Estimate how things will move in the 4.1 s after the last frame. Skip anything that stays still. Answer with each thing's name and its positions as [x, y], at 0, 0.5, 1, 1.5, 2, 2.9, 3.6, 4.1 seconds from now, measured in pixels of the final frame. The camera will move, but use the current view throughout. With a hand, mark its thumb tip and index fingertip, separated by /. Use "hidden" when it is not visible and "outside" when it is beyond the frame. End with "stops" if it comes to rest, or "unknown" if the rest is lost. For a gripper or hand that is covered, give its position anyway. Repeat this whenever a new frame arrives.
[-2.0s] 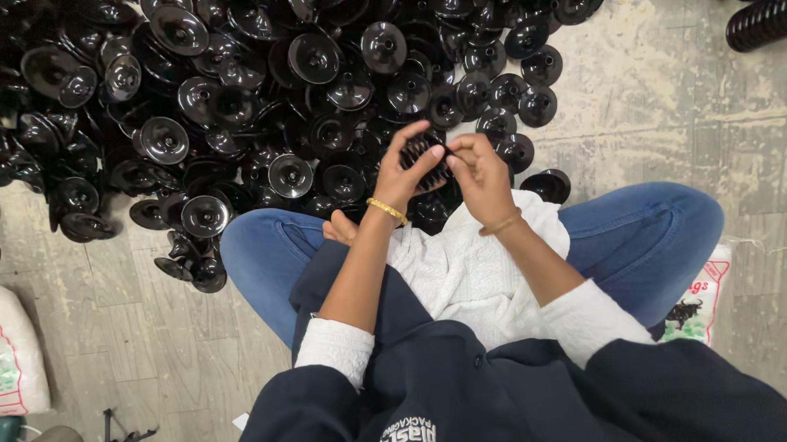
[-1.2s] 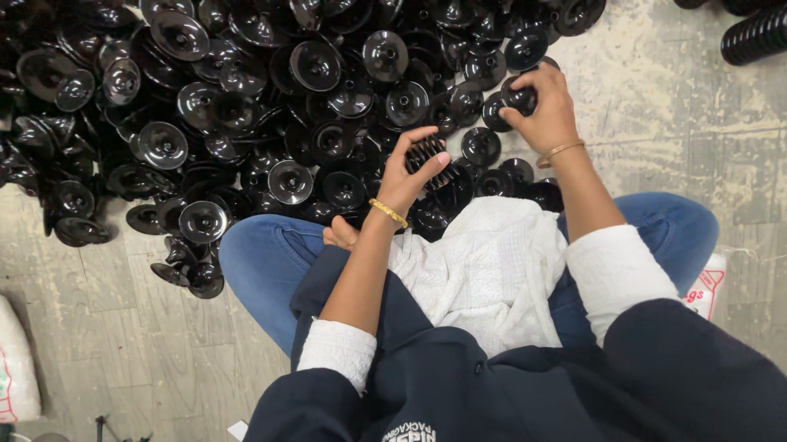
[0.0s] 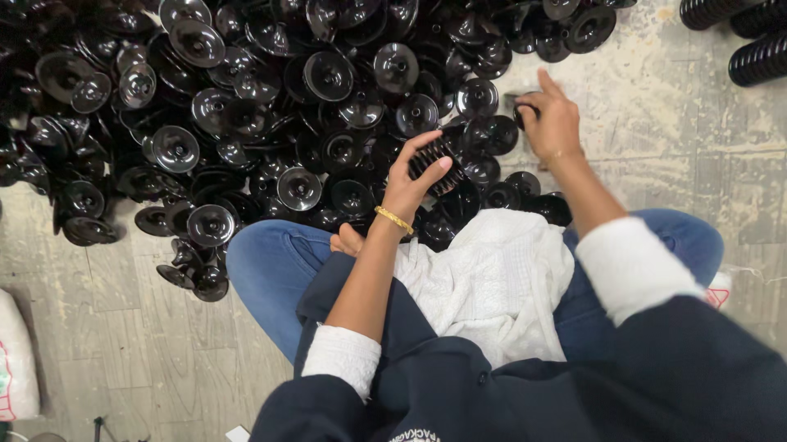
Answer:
stack of black plastic discs: [437, 165] [436, 165] [438, 163] [447, 158] [572, 125] [698, 28] stops
left hand: [448, 164]/[440, 136] [443, 161]/[438, 134] [447, 158]/[439, 132] [440, 152]/[435, 131] [424, 151]/[446, 130] [197, 219]/[164, 227] [298, 150]/[302, 116] [206, 168]/[193, 171]
right hand: [523, 107]/[518, 93] [480, 161]/[466, 145] [476, 132]/[494, 88] [478, 173]/[466, 123] [555, 133]/[587, 113] [548, 145]/[590, 102] [546, 137]/[592, 98] [541, 141]/[585, 99]

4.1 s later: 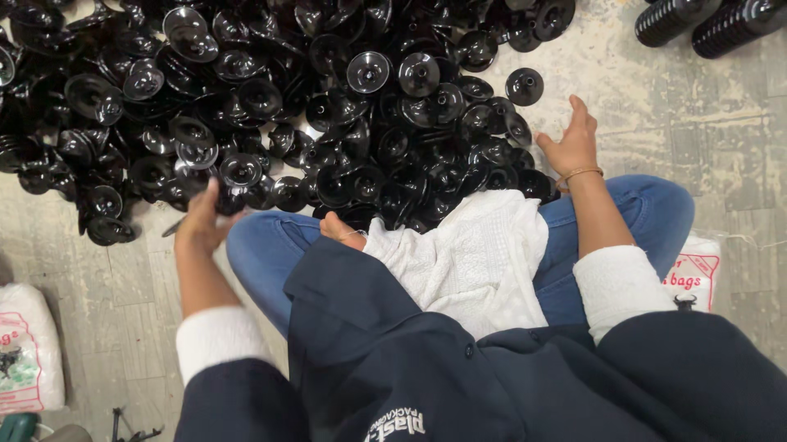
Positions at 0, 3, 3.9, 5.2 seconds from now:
heap of black plastic discs: [354, 86] [408, 111] [411, 156] [409, 113]
left hand: [219, 184]/[207, 189] outside [229, 93]/[223, 83] [402, 145]/[392, 114]
right hand: [537, 138]/[576, 95] outside outside [477, 146]/[484, 98]

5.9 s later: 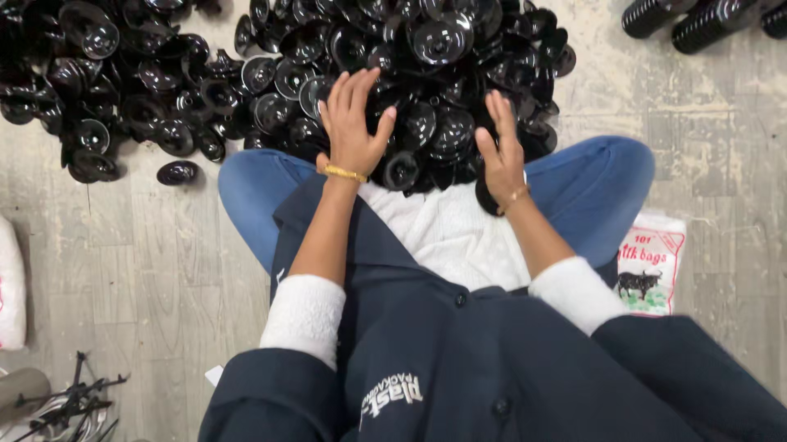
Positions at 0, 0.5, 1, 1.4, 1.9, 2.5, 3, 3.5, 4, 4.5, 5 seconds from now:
stack of black plastic discs: hidden hidden hidden hidden [376, 115] [423, 141] [405, 154] [426, 156] [389, 154] [417, 156] [412, 161]
left hand: [391, 115]/[374, 78] [388, 103]/[375, 95] [398, 110]/[388, 73] [335, 70]/[306, 36] [360, 110]/[361, 86] [434, 155]/[415, 104] [428, 170]/[415, 122] [446, 175]/[427, 117] [413, 161]/[391, 120] [438, 153]/[419, 113] [433, 162]/[418, 125]
right hand: [479, 132]/[497, 94] [480, 128]/[493, 95] [450, 131]/[469, 85] [447, 151]/[466, 103] [463, 146]/[461, 111] [438, 154]/[441, 126] [489, 148]/[467, 130] [452, 163]/[453, 149] [433, 109]/[426, 89] [458, 179]/[444, 154] [475, 141]/[484, 124]

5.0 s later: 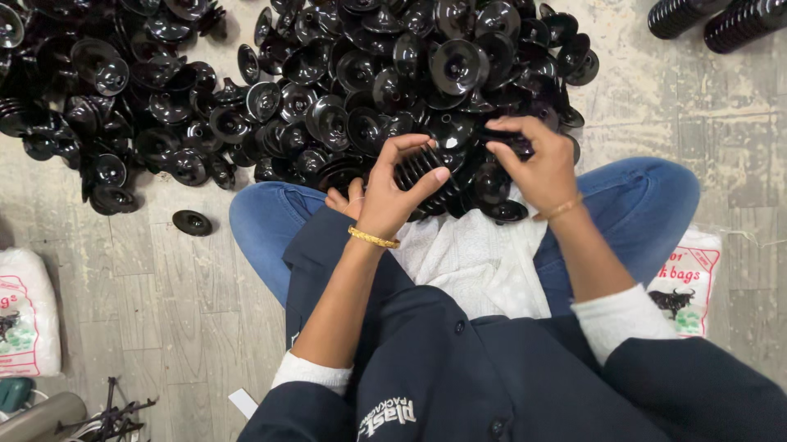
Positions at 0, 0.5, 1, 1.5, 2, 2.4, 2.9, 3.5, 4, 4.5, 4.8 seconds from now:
stack of black plastic discs: [425, 174] [427, 169] [432, 164] [418, 162] [432, 171] [443, 186] [444, 185] [449, 181] [452, 177] [672, 52] [660, 34]
left hand: [447, 175]/[430, 136] [434, 162]/[425, 123] [427, 157]/[422, 122] [404, 148]/[405, 121] [411, 146]/[422, 127] [423, 157]/[442, 144] [414, 149]/[446, 147] [417, 148]/[448, 146] [411, 148]/[444, 148] [396, 194]/[382, 153] [379, 217]/[363, 177]
right hand: [491, 149]/[499, 132] [467, 171]/[452, 148] [475, 136]/[471, 117] [439, 87]/[448, 59] [477, 176]/[462, 140] [484, 189]/[470, 153] [485, 187]/[477, 159] [469, 204]/[483, 143] [453, 214]/[488, 131] [631, 65]/[712, 31] [615, 67]/[691, 56]

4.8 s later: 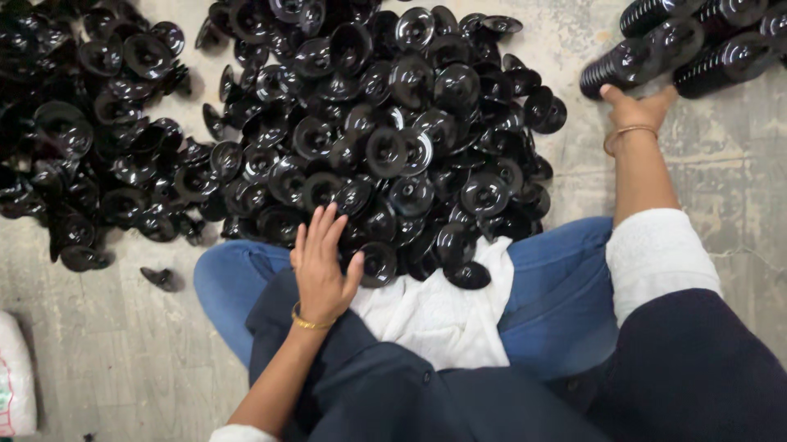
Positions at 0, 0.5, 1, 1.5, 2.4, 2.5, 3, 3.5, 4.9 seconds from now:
stack of black plastic discs: [639, 61] [632, 42] [632, 42] hidden hidden hidden hidden hidden hidden
stack of black plastic discs: hidden hidden hidden hidden hidden hidden [346, 165] [360, 213] [380, 233]
stack of black plastic discs: [724, 65] outside hidden hidden hidden hidden hidden hidden hidden
left hand: [360, 253]/[341, 216] [344, 296]/[314, 251] [350, 310]/[318, 263] [366, 303]/[335, 256] [386, 222]/[363, 184] [382, 216]/[365, 181] [335, 170]/[335, 148] [356, 207]/[348, 167] [396, 242]/[378, 193]
right hand: [600, 87]/[676, 75] [689, 10]/[749, 29] [615, 117]/[611, 97] [622, 12]/[636, 4] [444, 179]/[438, 138] [454, 183]/[456, 141] [479, 176]/[488, 151] [466, 187]/[458, 180] [444, 153]/[433, 143]

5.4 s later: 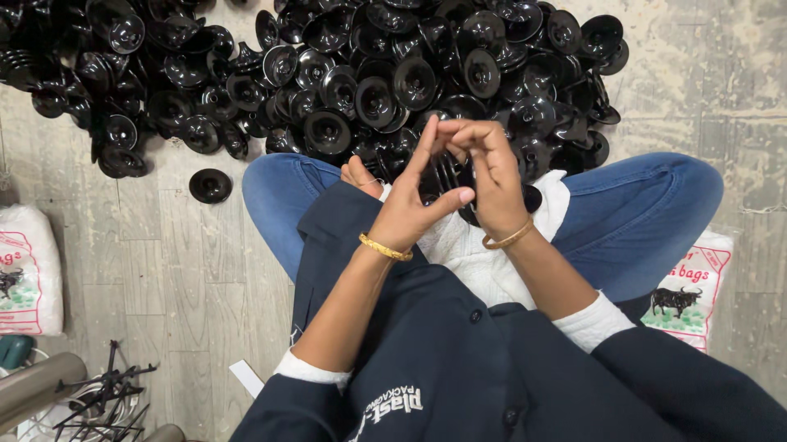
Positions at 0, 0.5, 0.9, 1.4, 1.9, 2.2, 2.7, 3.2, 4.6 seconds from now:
stack of black plastic discs: [443, 176] [393, 158] [398, 168] [415, 180] [411, 176] [418, 190] [405, 186] [417, 176] [420, 168]
left hand: [472, 199]/[438, 120] [405, 163]/[383, 123] [420, 169]/[397, 129] [439, 184]/[415, 150] [429, 176]/[410, 148] [433, 184]/[416, 150] [410, 176]/[401, 149] [422, 170]/[410, 142] [408, 150]/[411, 128]
right hand: [467, 146]/[456, 131] [397, 115]/[389, 88] [445, 128]/[434, 104] [467, 174]/[444, 157] [446, 156]/[446, 138] [459, 198]/[435, 169] [458, 179]/[433, 163] [450, 161]/[444, 141] [467, 61]/[472, 36]

